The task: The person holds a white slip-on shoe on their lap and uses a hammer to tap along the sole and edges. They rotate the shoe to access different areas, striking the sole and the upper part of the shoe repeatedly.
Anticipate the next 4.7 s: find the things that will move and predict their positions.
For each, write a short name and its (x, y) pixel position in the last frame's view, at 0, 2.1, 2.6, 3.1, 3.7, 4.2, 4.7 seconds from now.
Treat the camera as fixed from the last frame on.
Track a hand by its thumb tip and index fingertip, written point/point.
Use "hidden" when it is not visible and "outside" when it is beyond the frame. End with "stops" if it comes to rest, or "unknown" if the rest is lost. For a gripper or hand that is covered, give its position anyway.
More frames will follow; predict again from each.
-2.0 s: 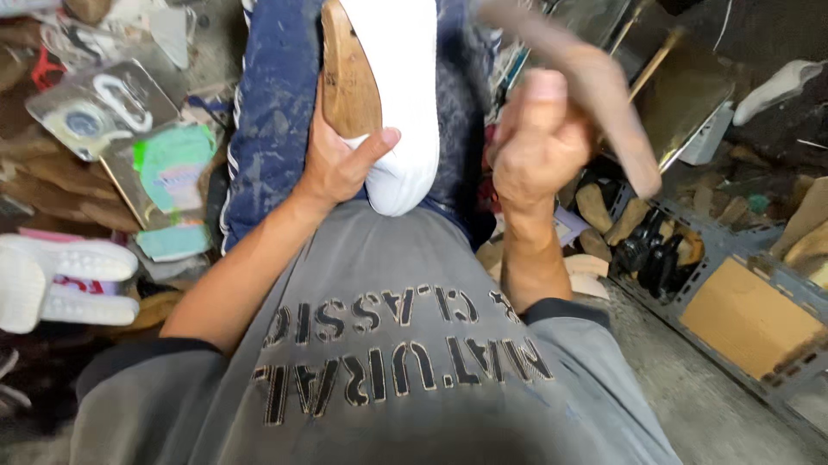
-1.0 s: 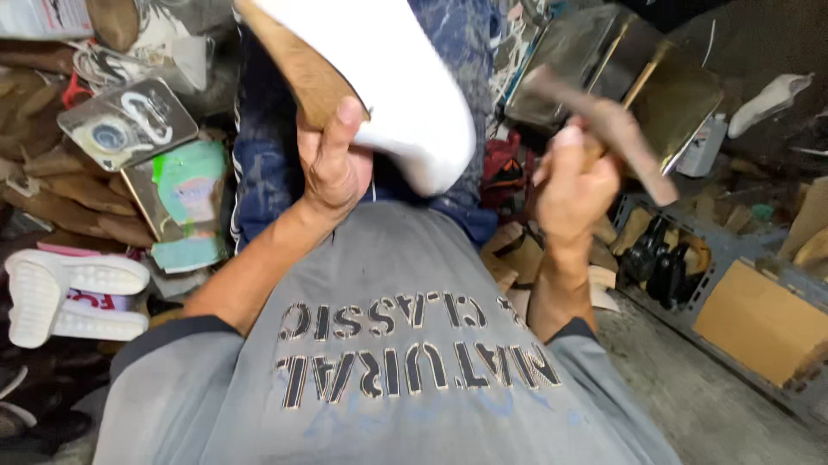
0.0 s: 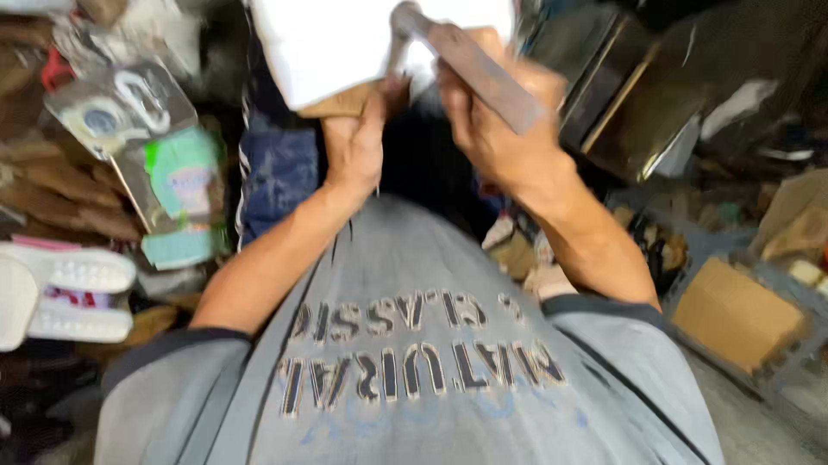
white slip-on shoe on a wooden last: (362, 39) (415, 36) (421, 42) (431, 46) (446, 106) (457, 113) (452, 119)
rusty cobbler's hammer: (472, 67) (631, 81) (692, 119) (678, 99) (598, 89) (566, 55) hidden
left hand: (396, 82)/(372, 49) (473, 79)/(451, 8) (478, 77)/outside (492, 76)/(461, 9) (482, 100)/(459, 48) (497, 117)/(462, 69) (492, 121)/(464, 63)
right hand: (488, 76)/(487, 82) (603, 89)/(610, 65) (646, 95)/(628, 104) (654, 95)/(613, 99) (579, 100)/(566, 105) (544, 79)/(572, 114) (571, 75)/(563, 83)

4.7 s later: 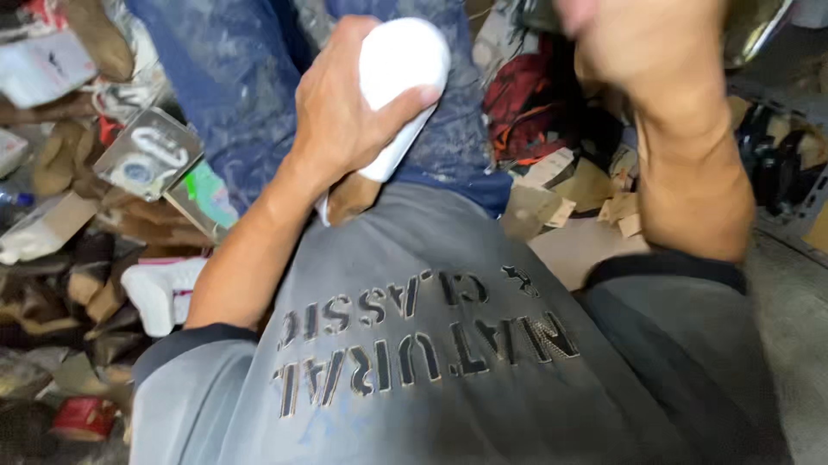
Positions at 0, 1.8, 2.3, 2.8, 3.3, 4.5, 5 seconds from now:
white slip-on shoe on a wooden last: (386, 114) (339, 101) (341, 92) (338, 100) (335, 72) (328, 66) (329, 57)
rusty cobbler's hammer: hidden outside outside outside outside outside (507, 46)
left hand: (431, 102)/(381, 43) (358, 162)/(294, 93) (359, 154)/(290, 92) (362, 156)/(291, 90) (325, 114)/(323, 68) (305, 84)/(324, 52) (293, 63)/(311, 37)
right hand: (495, 23)/(496, 33) (410, 1)/outside (479, 35)/(471, 85) (422, 9)/(438, 66) outside/(476, 2) (462, 34)/(430, 80) (446, 90)/(427, 110)

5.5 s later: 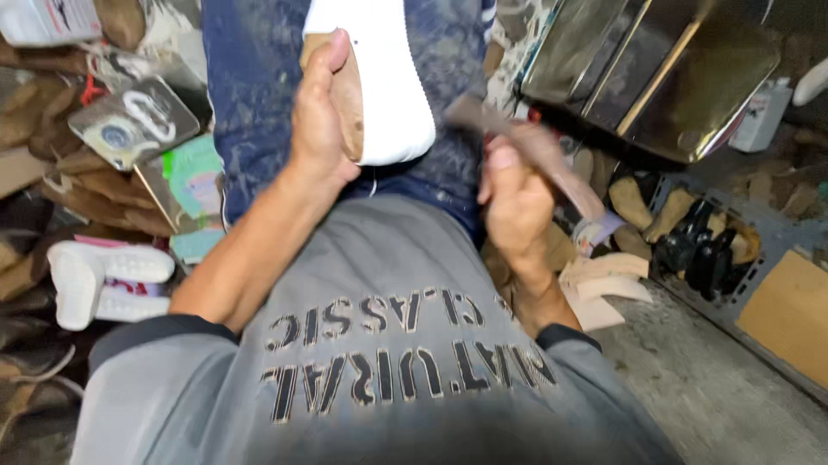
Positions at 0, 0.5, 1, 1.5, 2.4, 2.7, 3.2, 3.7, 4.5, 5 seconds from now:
white slip-on shoe on a wooden last: (370, 52) (393, 58) (393, 60) (404, 88) (389, 82) (391, 83) (391, 84) (394, 86) (392, 114) (395, 102)
rusty cobbler's hammer: (533, 149) (518, 183) (498, 157) (513, 111) (494, 150) (498, 144) (514, 105) (500, 65) (482, 165) (543, 138)
left hand: (342, 55)/(356, 38) (335, 16)/(372, 19) (334, 27)/(357, 35) (357, 60)/(375, 65) (341, 45)/(352, 64) (342, 54)/(359, 61) (350, 61)/(359, 67) (366, 71)/(373, 71) (374, 137)/(369, 80) (379, 71)/(339, 8)
right hand: (502, 168)/(486, 197) (474, 162)/(486, 111) (453, 139)/(465, 104) (452, 119)/(447, 101) (445, 143)/(451, 108) (447, 140)/(448, 119) (453, 117)/(448, 95) (440, 99)/(434, 88) (430, 158)/(430, 138) (491, 147)/(479, 123)

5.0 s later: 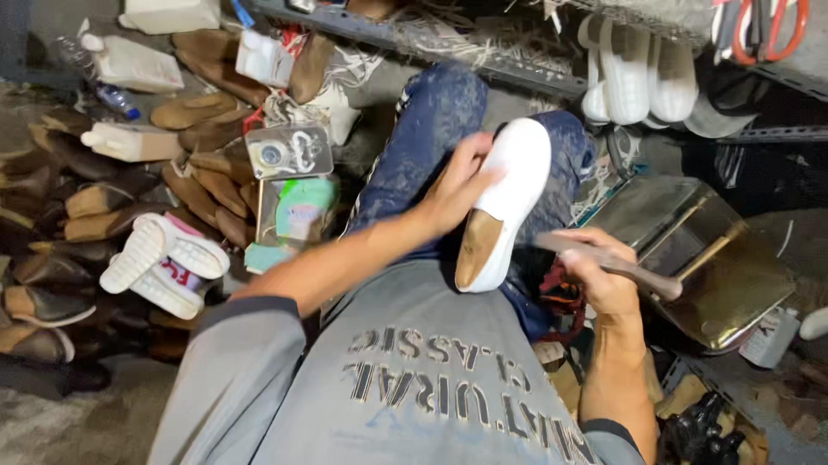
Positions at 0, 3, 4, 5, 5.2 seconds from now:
rusty cobbler's hammer: (605, 262) (595, 234) (602, 238) (622, 237) (616, 237)
left hand: (509, 181)/(489, 140) (523, 168)/(523, 138) (538, 169)/(542, 137) (541, 190)/(537, 139) (540, 194)/(539, 137)
right hand: (566, 255)/(559, 238) (550, 223)/(555, 206) (568, 223)/(578, 200) (580, 221)/(592, 198) (571, 220)/(584, 198)

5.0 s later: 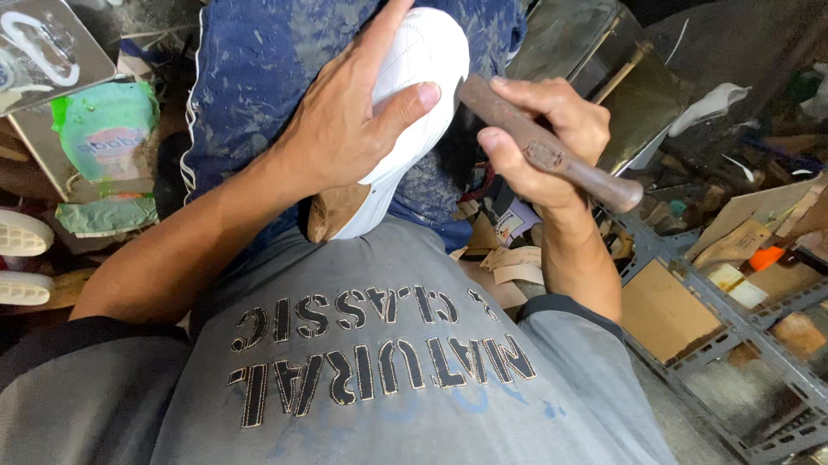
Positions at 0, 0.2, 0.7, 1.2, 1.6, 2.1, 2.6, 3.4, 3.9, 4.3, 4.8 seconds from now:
white slip-on shoe on a wooden last: (393, 127) (391, 130) (389, 133) (390, 139) (395, 138) (390, 141) (393, 144) (345, 57) (338, 65) (332, 68) (337, 48)
rusty cobbler's hammer: (543, 150) (536, 155) (536, 163) (539, 109) (565, 132) (566, 130) (546, 39) (524, 166) (526, 152) stops
left hand: (432, 95)/outside (431, 103)/outside (430, 113)/(413, 5) (434, 110)/(417, 31) (448, 151)/(420, 16) (447, 162)/(423, 23) (450, 157)/(430, 29) (430, 104)/outside (418, 121)/(427, 3) (415, 116)/(413, 52) (424, 110)/(442, 35)
right hand: (489, 134)/(503, 93) (479, 139)/(493, 97) (477, 139)/(488, 104) (466, 117)/(475, 91) (489, 130)/(497, 85) (491, 123)/(496, 83) (488, 94)/(474, 73) (480, 141)/(497, 102) (476, 126)/(490, 90) unknown

